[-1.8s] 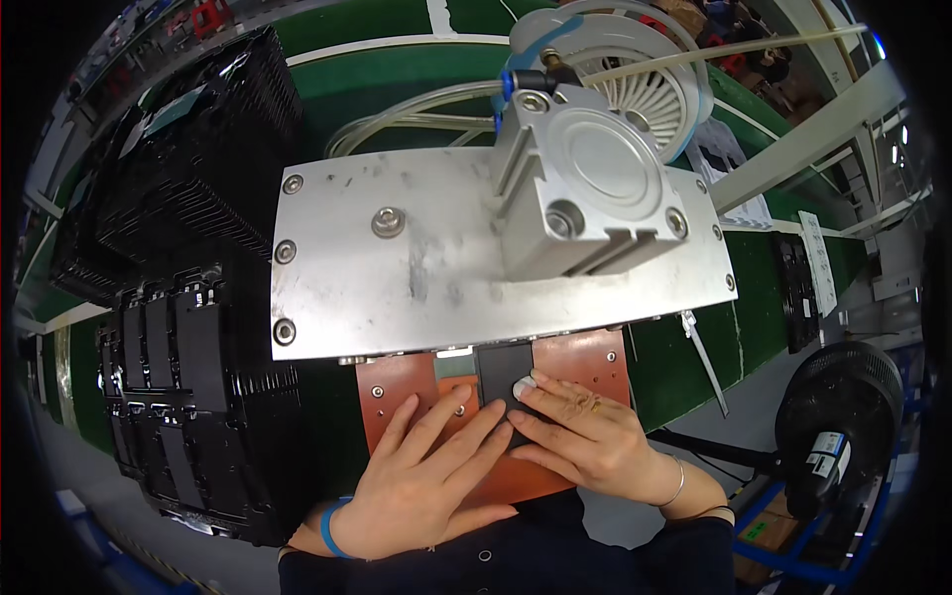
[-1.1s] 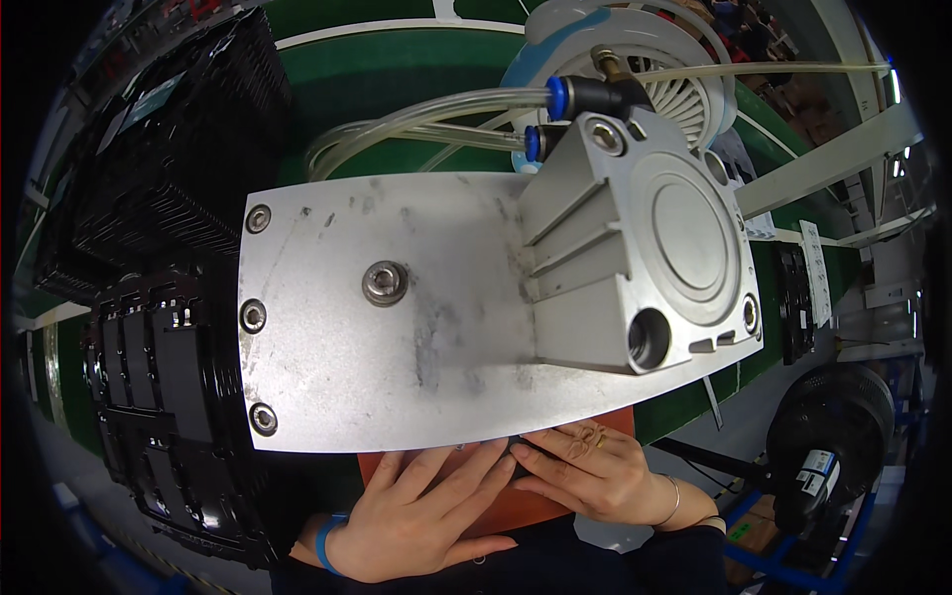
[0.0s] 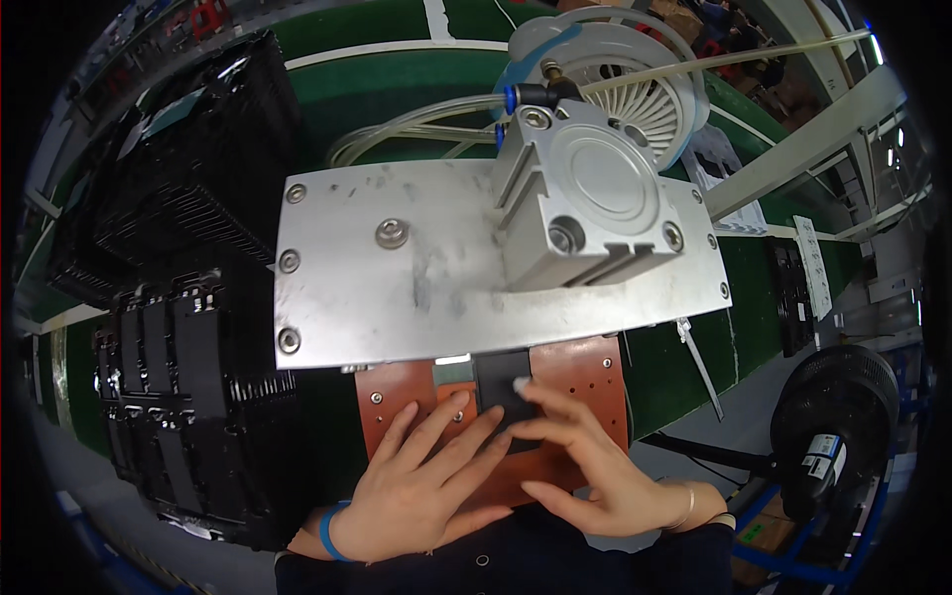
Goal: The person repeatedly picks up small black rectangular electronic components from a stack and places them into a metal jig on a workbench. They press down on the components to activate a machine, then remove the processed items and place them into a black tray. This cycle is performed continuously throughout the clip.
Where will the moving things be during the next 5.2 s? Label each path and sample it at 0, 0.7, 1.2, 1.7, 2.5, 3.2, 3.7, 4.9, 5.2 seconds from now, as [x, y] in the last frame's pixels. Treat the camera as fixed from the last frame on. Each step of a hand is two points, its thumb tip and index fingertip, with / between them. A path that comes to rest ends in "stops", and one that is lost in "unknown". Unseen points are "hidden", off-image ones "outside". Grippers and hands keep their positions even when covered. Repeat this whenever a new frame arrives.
black rectangular battery cell: [504, 393] [512, 532] [440, 506] [439, 484] [436, 490] [435, 488] [434, 480] [147, 457] [149, 462]
silver digital caliper: [698, 361] [698, 361] [679, 329] [707, 339] [596, 419] [595, 438] [587, 428] [680, 335] [683, 373]
left hand: [502, 510]/[497, 444] [436, 496]/[461, 486] [429, 466]/[427, 439] [434, 444]/[436, 436] [431, 446]/[443, 441] [429, 443]/[422, 438] [431, 434]/[428, 422] [178, 484]/[151, 442] [184, 478]/[154, 441]
right hand: [535, 481]/[514, 418] [538, 514]/[543, 522] [687, 351]/[697, 330] [700, 378]/[725, 334] [580, 436]/[621, 397] [580, 448]/[620, 415] [578, 438]/[613, 408] [677, 334]/[693, 317] [471, 444]/[448, 448]

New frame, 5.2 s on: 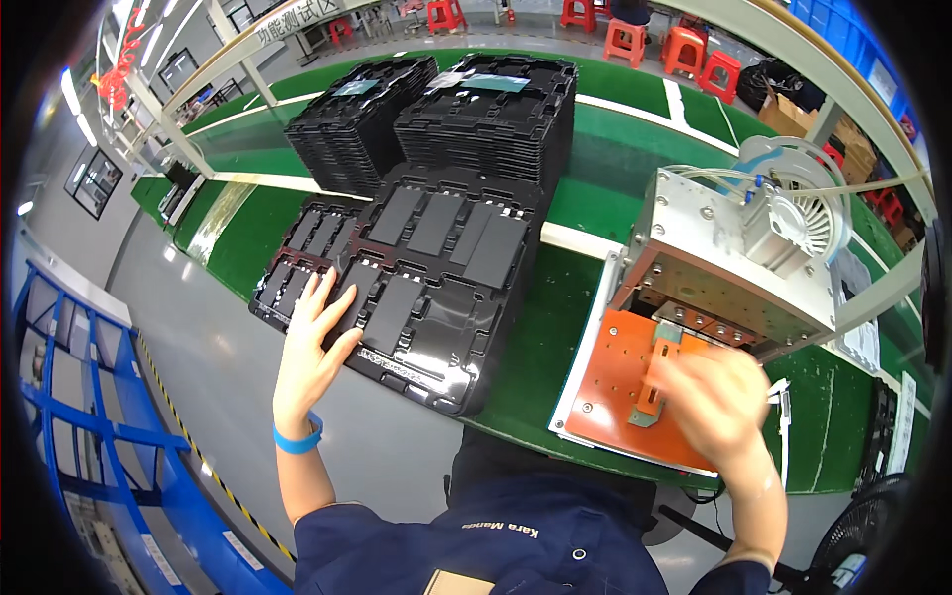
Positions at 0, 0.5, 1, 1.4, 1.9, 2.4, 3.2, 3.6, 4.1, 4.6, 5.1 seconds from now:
black rectangular battery cell: [495, 250] [478, 235] [697, 404] [678, 401] [673, 406] [670, 408] [674, 378] [669, 394] [670, 385] [682, 390] [420, 303]
left hand: [356, 333]/[351, 290] [351, 342]/[340, 301] [465, 450]/[482, 444] [639, 480]/[666, 417] [631, 494]/[659, 428] [631, 493]/[660, 427] [637, 479]/[660, 404] [643, 476]/[651, 417] [633, 476]/[654, 413] [648, 420]/[662, 369] [408, 304]/[390, 263]
right hand: [662, 384]/[660, 367] [513, 272]/[500, 247] [706, 431]/[698, 394] [695, 391]/[696, 367] [690, 393]/[691, 363] [683, 398]/[681, 366] [662, 430]/[680, 399] [662, 434]/[680, 403] [663, 441]/[674, 397] [708, 396]/[726, 385] [637, 450]/[650, 410]

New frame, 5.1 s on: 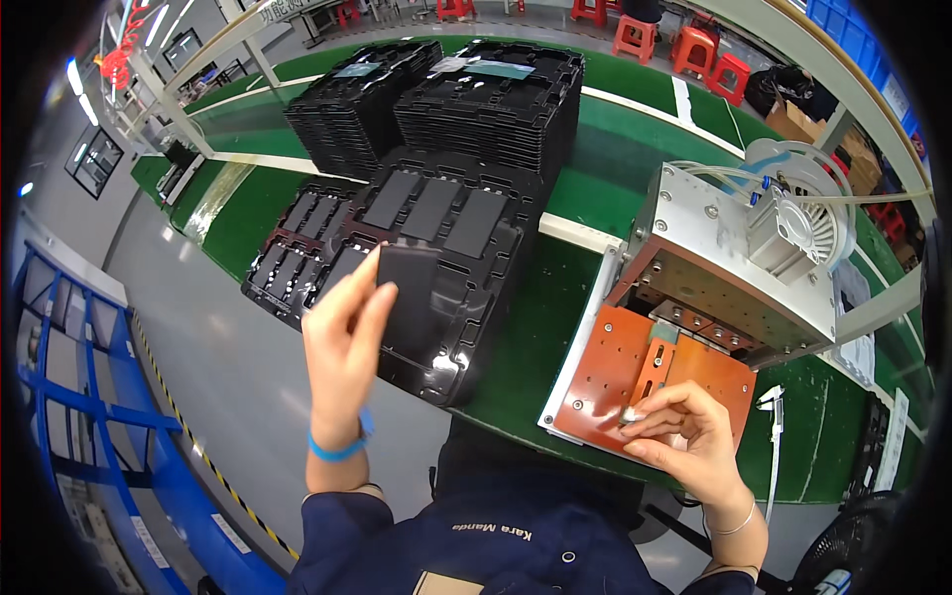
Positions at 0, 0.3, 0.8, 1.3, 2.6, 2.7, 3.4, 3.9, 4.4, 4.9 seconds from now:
black rectangular battery cell: [330, 278] [328, 276] [326, 273] [292, 240] [262, 268] stops
black rectangular battery cell: [406, 293] [427, 316] [422, 316] [380, 278] [304, 281] [304, 281] hidden hidden hidden hidden
black plastic tray of cells: [416, 253] [416, 253] [400, 244] [364, 224] [297, 244] stops
black rectangular battery cell: hidden hidden hidden hidden [462, 229] [462, 229] [472, 233] [467, 228] [543, 304] [673, 401]
black rectangular battery cell: hidden hidden hidden hidden [371, 208] [371, 208] [392, 201] [388, 198] [470, 238] [485, 251]
left hand: [394, 293]/[377, 251] [356, 271]/[342, 254] [283, 273]/[292, 257] [272, 278]/[282, 258] [289, 310]/[283, 290] [286, 308]/[274, 288] [409, 204]/[370, 201] [398, 203]/[370, 201] [469, 229]/[440, 240] [561, 438]/[561, 420]
right hand: [625, 449]/[639, 409] [547, 424]/[540, 387] [477, 440]/[438, 384] [496, 415]/[471, 362] [504, 406]/[491, 373] [507, 395]/[501, 361] [477, 212]/[481, 202] [467, 217]/[472, 205] [569, 304]/[559, 274] [680, 421]/[680, 391]

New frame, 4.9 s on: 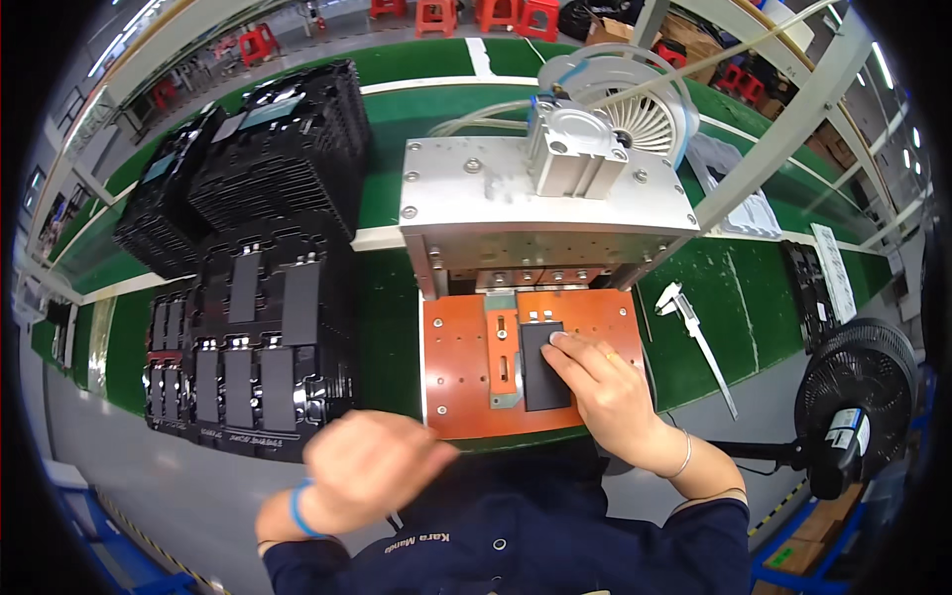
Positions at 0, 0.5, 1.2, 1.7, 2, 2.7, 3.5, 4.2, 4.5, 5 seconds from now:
black rectangular battery cell: [544, 366] [544, 372] [542, 371] [536, 340] [537, 345] [547, 355] [223, 283] [215, 290] stops
black rectangular battery cell: [300, 303] [300, 303] [300, 303] [300, 303] [300, 303] [300, 303] [324, 309] [546, 368] [542, 372] [543, 378]
left hand: [444, 448]/[428, 435] [538, 472]/[542, 405] [526, 471]/[528, 399] [530, 442]/[526, 368] [533, 443]/[529, 375] [515, 407]/[494, 340] [218, 285]/[209, 260] [440, 458]/[439, 430] [537, 476]/[541, 403] [536, 478]/[538, 408]
right hand: [572, 376]/[554, 349] [558, 347]/[543, 319] [554, 421]/[558, 378] [548, 393]/[552, 361] [550, 396]/[553, 363] [565, 369]/[579, 340] [342, 311]/[309, 293] [582, 376]/[559, 359] [556, 350]/[544, 330] [555, 357]/[534, 331]

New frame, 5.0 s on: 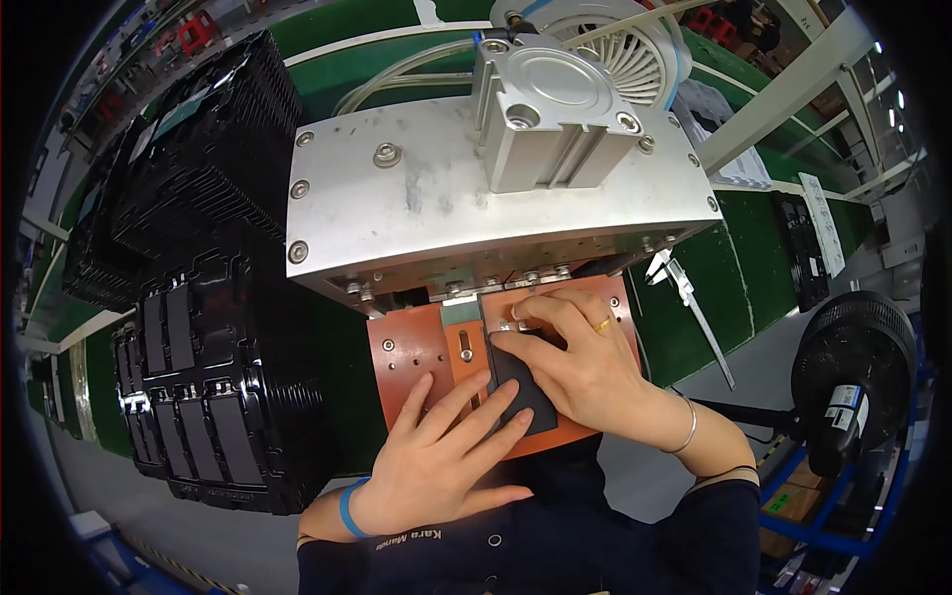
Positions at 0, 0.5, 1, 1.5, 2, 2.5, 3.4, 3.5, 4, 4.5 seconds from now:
black rectangular battery cell: [522, 384] [516, 374] [510, 340] [515, 342] [474, 438] [199, 308] [211, 322] stops
black rectangular battery cell: [180, 327] [180, 327] [180, 327] [180, 327] [180, 327] [190, 318] [205, 305] [207, 306] [201, 300] [181, 307]
black rectangular battery cell: [198, 439] [198, 439] [198, 439] [198, 439] [198, 439] [198, 439] [210, 446] [209, 446] [223, 443] [484, 428]
left hand: [525, 492]/[519, 418] [512, 497]/[504, 411] [523, 469]/[508, 383] [520, 464]/[508, 386] [485, 456]/[467, 418] [203, 296]/[202, 272] [214, 305]/[180, 283] [216, 305]/[181, 283] [211, 304]/[180, 283] [181, 290]/[174, 294]
right hand: [534, 357]/[506, 333] [539, 430]/[533, 392] [534, 401]/[531, 359] [563, 340]/[567, 302] [509, 444]/[524, 415] outside [228, 421]/[221, 414] [229, 429]/[223, 420] [220, 438]/[215, 427] [524, 411]/[505, 408]

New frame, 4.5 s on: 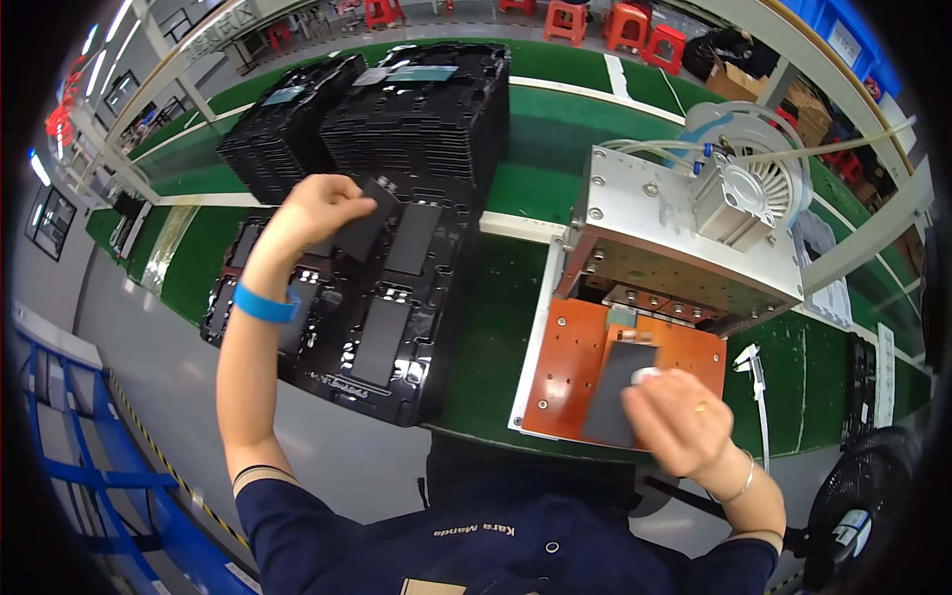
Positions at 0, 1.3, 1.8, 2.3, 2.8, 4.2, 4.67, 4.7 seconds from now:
black rectangular battery cell: [366, 219] [456, 211] [456, 211] [456, 211] [456, 211] [456, 280] [640, 386] [638, 386]
black rectangular battery cell: [620, 394] [636, 386] [633, 380] [635, 361] [642, 358] [365, 230] stops
left hand: [375, 205]/[360, 206] [598, 475]/[623, 415] [582, 469]/[616, 398] [602, 459]/[619, 395] [598, 460]/[624, 399] [336, 201]/[334, 188] [543, 474]/[550, 448] [565, 471]/[573, 438]
right hand: [638, 405]/[631, 392] [647, 370]/[638, 342] [623, 431]/[635, 394] [630, 413]/[639, 377] [677, 388]/[685, 352] [487, 282]/[465, 250] [661, 408]/[651, 384] [661, 404]/[651, 382]

